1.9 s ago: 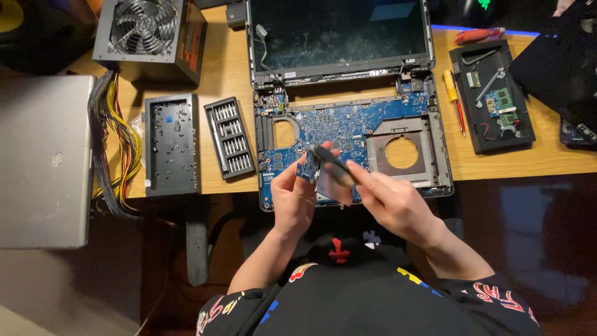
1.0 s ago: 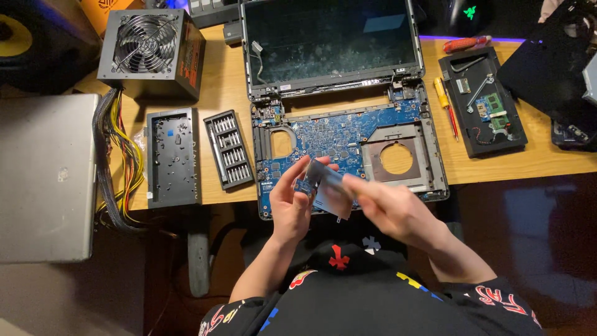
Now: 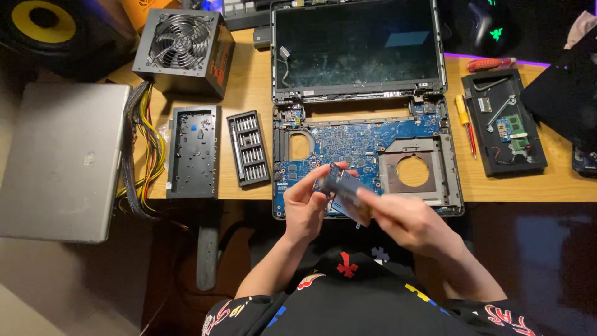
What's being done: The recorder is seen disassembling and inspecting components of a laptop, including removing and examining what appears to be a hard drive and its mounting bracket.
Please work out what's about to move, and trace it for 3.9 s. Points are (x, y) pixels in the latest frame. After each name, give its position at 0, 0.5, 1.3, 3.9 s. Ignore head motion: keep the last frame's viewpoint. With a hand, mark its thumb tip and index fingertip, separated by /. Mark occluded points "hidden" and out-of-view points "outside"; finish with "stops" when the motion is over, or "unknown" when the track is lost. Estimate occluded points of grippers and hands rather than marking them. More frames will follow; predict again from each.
blue circuit board with metal card-reader plate: (343, 196) (346, 207) (335, 219) (361, 187)
yellow and grey toothbrush: (362, 199) (376, 190) (387, 200) hidden
left hand: (319, 198)/(330, 166) (315, 196)/(337, 168) (322, 187)/(353, 182) (345, 159)/(364, 158)
right hand: (378, 213)/(365, 188) (387, 210)/(372, 185) (404, 223)/(385, 198) (470, 123)/(484, 129)

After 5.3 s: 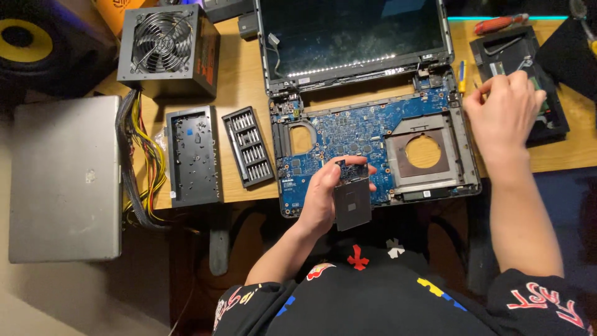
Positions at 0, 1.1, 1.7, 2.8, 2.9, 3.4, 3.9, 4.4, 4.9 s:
blue circuit board with metal card-reader plate: (353, 196) (348, 186) (375, 178) (376, 199) (376, 200) (378, 193) (377, 196) (362, 201) (358, 206)
thin red double-ended pry tool: (477, 87) (479, 122) (415, 163) (442, 200) (441, 202) (418, 200) (409, 206) (490, 106) (487, 113)
left hand: (336, 165)/(361, 161) (333, 157)/(345, 149) (340, 178)/(340, 158) (355, 221)/(353, 172) (357, 224)/(353, 174) (366, 224)/(353, 176) (366, 232)/(355, 180) (335, 211)/(350, 169) (327, 202)/(357, 171)
right hand: (480, 98)/(483, 100) (470, 126)/(462, 123) (399, 175)/(395, 182) (424, 195)/(424, 189) (412, 188)/(415, 188) (389, 193)/(394, 185) (383, 209)/(386, 194) (496, 113)/(489, 103) (486, 119)/(479, 110)

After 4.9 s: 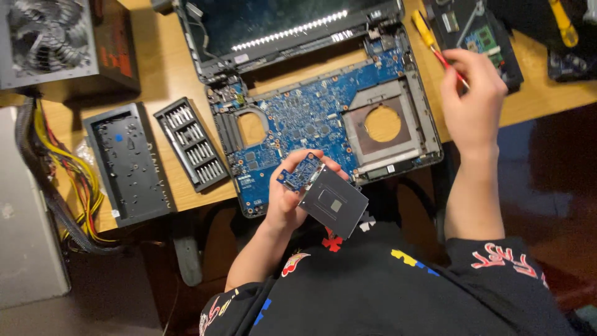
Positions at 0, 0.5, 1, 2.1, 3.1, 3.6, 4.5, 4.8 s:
blue circuit board with metal card-reader plate: (326, 195) (346, 186) (303, 172) (323, 130) (298, 176) (260, 183) (248, 193) (249, 193)
thin red double-ended pry tool: (448, 67) (375, 183) (446, 73) (418, 82) stops
left hand: (290, 200)/(319, 154) (334, 209)/(330, 155) (282, 156)/(302, 134) (302, 150)/(312, 138) (261, 195)/(262, 186) (250, 216)/(245, 206) (249, 222)/(232, 199) (249, 224)/(237, 206)
right hand: (447, 74)/(440, 65) (373, 187)/(370, 179) (448, 80)/(449, 70) (348, 135)/(351, 119) (338, 193)/(314, 152) (281, 200)/(260, 173) (268, 207)/(250, 194) (269, 203)/(249, 196)

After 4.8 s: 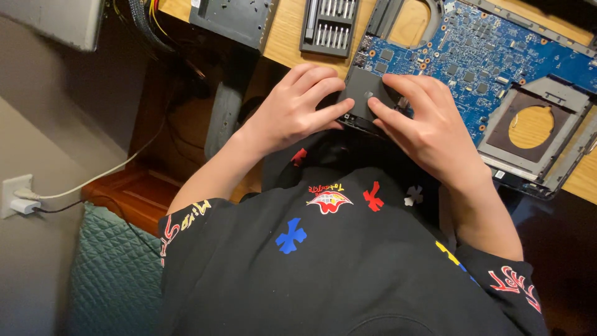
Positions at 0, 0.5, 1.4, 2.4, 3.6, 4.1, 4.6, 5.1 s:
blue circuit board with metal card-reader plate: (369, 97) (372, 97) (380, 104) (376, 98) (382, 94) stops
left hand: (335, 129)/(349, 102) (336, 124)/(349, 102) (345, 129)/(357, 108) (381, 143)/(397, 117) (388, 139)/(414, 119) (352, 62)/(360, 38) outside outside
right hand: (378, 124)/(372, 101) (381, 120)/(373, 100) (422, 127)/(423, 126) (442, 141)/(442, 135) outside unknown

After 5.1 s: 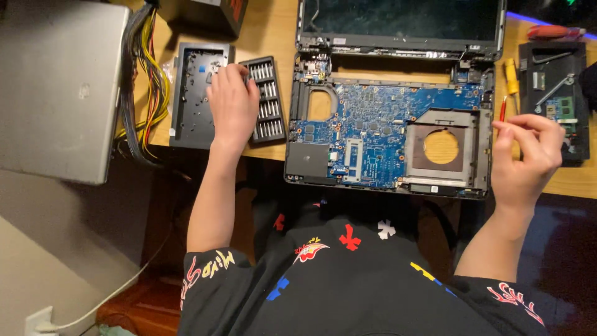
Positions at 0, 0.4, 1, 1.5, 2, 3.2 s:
left hand: (251, 80)/(245, 71) (276, 88)/(270, 82) (381, 200)/(384, 189) (378, 186)/(377, 179) (383, 196)/(382, 188) (388, 205)/(387, 196)
right hand: (507, 138)/(497, 128) (508, 141)/(500, 137) (412, 202)/(419, 187) (428, 192)/(433, 179) (435, 193)/(426, 185) (430, 194)/(422, 190)

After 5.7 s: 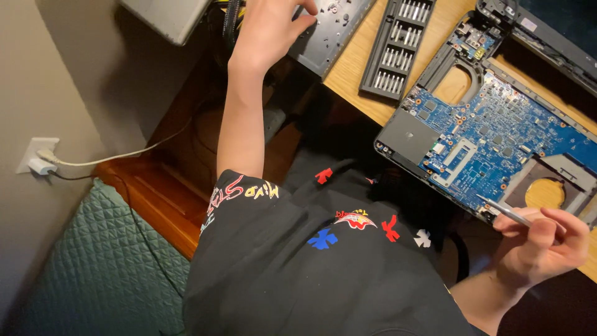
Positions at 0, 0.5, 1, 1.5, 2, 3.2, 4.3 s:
silver precision screwdriver: (515, 217) (515, 233) (507, 237) (514, 223) (502, 218) (497, 214) (493, 221)
tiny screw: hidden hidden (456, 85) (468, 137) (480, 165) (484, 190) (493, 213)
left hand: (314, 17)/(307, 7) (342, 23)/(341, 18) (449, 81)/(458, 93) (460, 137)/(463, 137) (469, 163)/(471, 165) (475, 190)/(486, 181) (478, 215)/(493, 207)
right hand: (544, 230)/(541, 219) (556, 247)/(545, 238) (542, 248)/(530, 242) (529, 236)/(534, 231) (514, 227)/(522, 223) (508, 228)/(516, 221) (505, 233)/(507, 226)

